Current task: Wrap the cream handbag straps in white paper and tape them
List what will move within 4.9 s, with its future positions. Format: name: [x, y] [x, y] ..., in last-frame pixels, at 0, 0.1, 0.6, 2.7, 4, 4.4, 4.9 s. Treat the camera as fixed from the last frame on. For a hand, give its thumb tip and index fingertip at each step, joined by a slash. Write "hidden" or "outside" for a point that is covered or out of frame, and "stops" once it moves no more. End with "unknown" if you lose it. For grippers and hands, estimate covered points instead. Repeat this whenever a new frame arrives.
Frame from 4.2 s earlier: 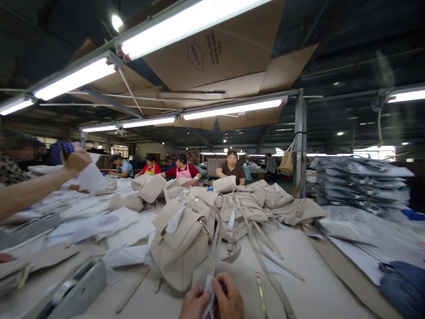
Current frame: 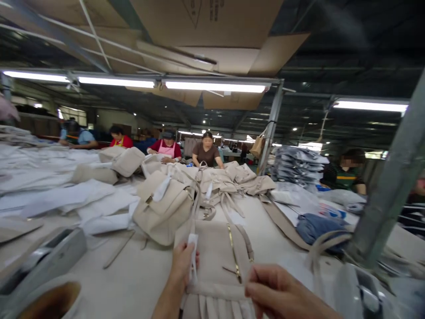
piece of clear tape: [246, 285] [217, 253] [194, 239] hidden hidden hidden hidden
left hand: [198, 242]/[195, 249] [197, 243]/[195, 250] [197, 240]/[197, 247] [196, 237]/[182, 234] [194, 245]/[199, 248] [199, 245]/[201, 250] [198, 248]/[200, 253]
right hand: [235, 279]/[240, 286] [217, 257]/[221, 262] [198, 241]/[202, 244] [193, 232]/[189, 237] [200, 246]/[200, 246] [196, 251]/[196, 253] [192, 257]/[194, 257]

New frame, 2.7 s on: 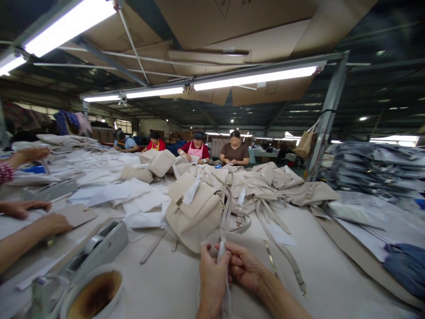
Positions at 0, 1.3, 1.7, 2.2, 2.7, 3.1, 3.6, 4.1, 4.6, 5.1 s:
cream handbag strap with buckle: [224, 230] [228, 235] [228, 236] [226, 237] [226, 237] [229, 235] [229, 238] [224, 242] [227, 242] [229, 240]
white wrapping paper: [223, 261] [229, 271] [228, 274] [226, 276] [227, 276] [225, 270] [225, 275] [221, 281] [223, 280] [225, 277]
left hand: [228, 250]/[212, 242] [226, 260]/[232, 264] [232, 262]/[234, 267] [232, 265]/[234, 271] [230, 264]/[232, 269] [230, 259]/[228, 269] [230, 263]/[224, 273] [228, 284]/[224, 278] [229, 285]/[223, 277] [234, 297]/[228, 296]
right hand: [224, 243]/[219, 248] [234, 262]/[233, 262] [228, 268]/[229, 270] [224, 273]/[227, 274] [229, 285]/[226, 274] [225, 281]/[228, 275] [226, 278]/[225, 279] [221, 266]/[226, 277] [225, 294]/[221, 278] [224, 281]/[228, 282]

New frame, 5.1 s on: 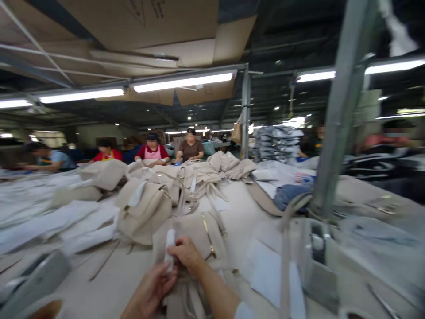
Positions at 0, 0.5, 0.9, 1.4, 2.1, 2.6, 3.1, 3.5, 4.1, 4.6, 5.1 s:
piece of clear tape: hidden hidden hidden hidden [328, 280] [184, 269] [172, 259] [172, 259] [171, 261] hidden hidden
left hand: [176, 260]/[173, 261] [178, 260]/[179, 258] [177, 260]/[176, 258] [176, 260]/[174, 259] [176, 260]/[174, 259] [175, 257]/[174, 263] [179, 258]/[179, 262] [170, 252]/[175, 264] [166, 253]/[172, 263] [169, 252]/[177, 252] [172, 253]/[155, 254]
right hand: [169, 253]/[172, 253] [172, 253]/[176, 250] [291, 229]/[288, 234] unknown

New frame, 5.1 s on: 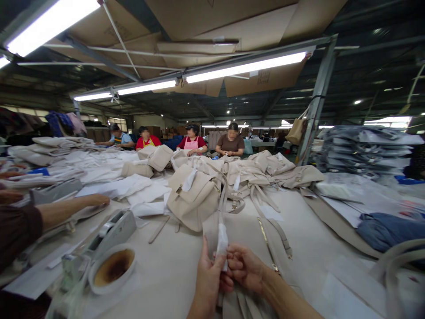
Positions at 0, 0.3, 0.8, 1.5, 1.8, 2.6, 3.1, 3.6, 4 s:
cream handbag strap with buckle: [282, 234] [282, 234] [282, 234] [285, 233] [286, 232] [273, 233] [274, 232] [277, 230] [276, 224]
white wrapping paper: [222, 245] [222, 243] [224, 246] [233, 241] stops
white wrapping paper: hidden hidden hidden hidden hidden hidden outside [367, 294] [286, 255]
left hand: [225, 250]/[202, 242] [224, 250]/[212, 239] [226, 246]/[209, 239] [292, 246]/[287, 248] [282, 238]/[285, 247] [277, 250]/[275, 246] [276, 249]/[276, 246] [277, 236]/[273, 243] [283, 235]/[273, 244]
right hand: [227, 249]/[227, 256] [228, 241]/[219, 252] [231, 234]/[224, 244] [296, 248]/[289, 228] [284, 249]/[285, 242] outside outside [397, 297]/[387, 296] [292, 257]/[286, 252]

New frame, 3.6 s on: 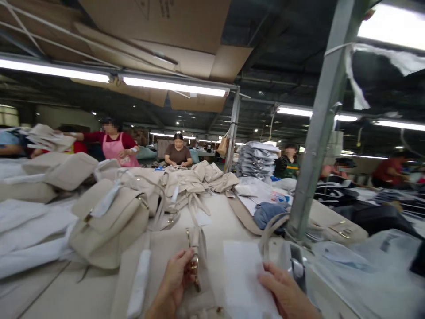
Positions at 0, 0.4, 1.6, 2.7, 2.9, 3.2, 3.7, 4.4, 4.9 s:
cream handbag strap with buckle: [196, 241] [194, 236] [199, 241] [199, 235] [196, 235] [195, 234] [199, 233] [196, 231] [194, 234]
white wrapping paper: [244, 276] [200, 265] [201, 259] [196, 267] [196, 263] [193, 264] [193, 264] [189, 264] [190, 269]
left hand: [195, 248]/[192, 257] [197, 247]/[191, 258] [193, 239]/[192, 249] [200, 243]/[201, 249] [200, 245]/[200, 250] [198, 243]/[196, 247] [198, 242]/[198, 246] [194, 253]/[195, 250] [193, 244]/[194, 254]
right hand: [256, 271]/[254, 272] [204, 265]/[202, 262] [202, 248]/[197, 247] [196, 252]/[196, 248] [196, 252]/[197, 246] [194, 260]/[197, 245] [196, 241]/[199, 251] [194, 243]/[197, 252] [192, 246]/[194, 256]

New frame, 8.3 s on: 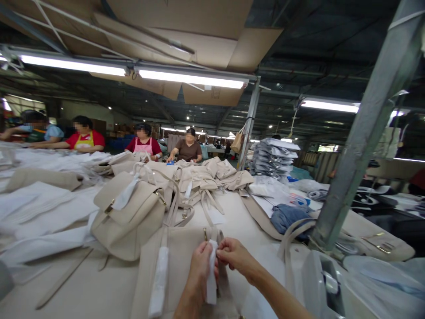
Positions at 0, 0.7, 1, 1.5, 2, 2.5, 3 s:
white wrapping paper: [212, 271] [213, 267] [215, 252] [212, 263] [206, 267] [208, 266] [207, 263]
left hand: [214, 240]/[216, 252] [213, 243]/[219, 252] [215, 243]/[218, 242] [217, 248]/[194, 229] [212, 249]/[193, 232] [216, 250]/[194, 233] [215, 247]/[194, 233]
right hand: [219, 257]/[220, 255] [219, 257]/[222, 259] [217, 257]/[221, 257] [216, 239]/[212, 252] [216, 244]/[208, 246] [217, 234]/[211, 238] [218, 254]/[211, 236]

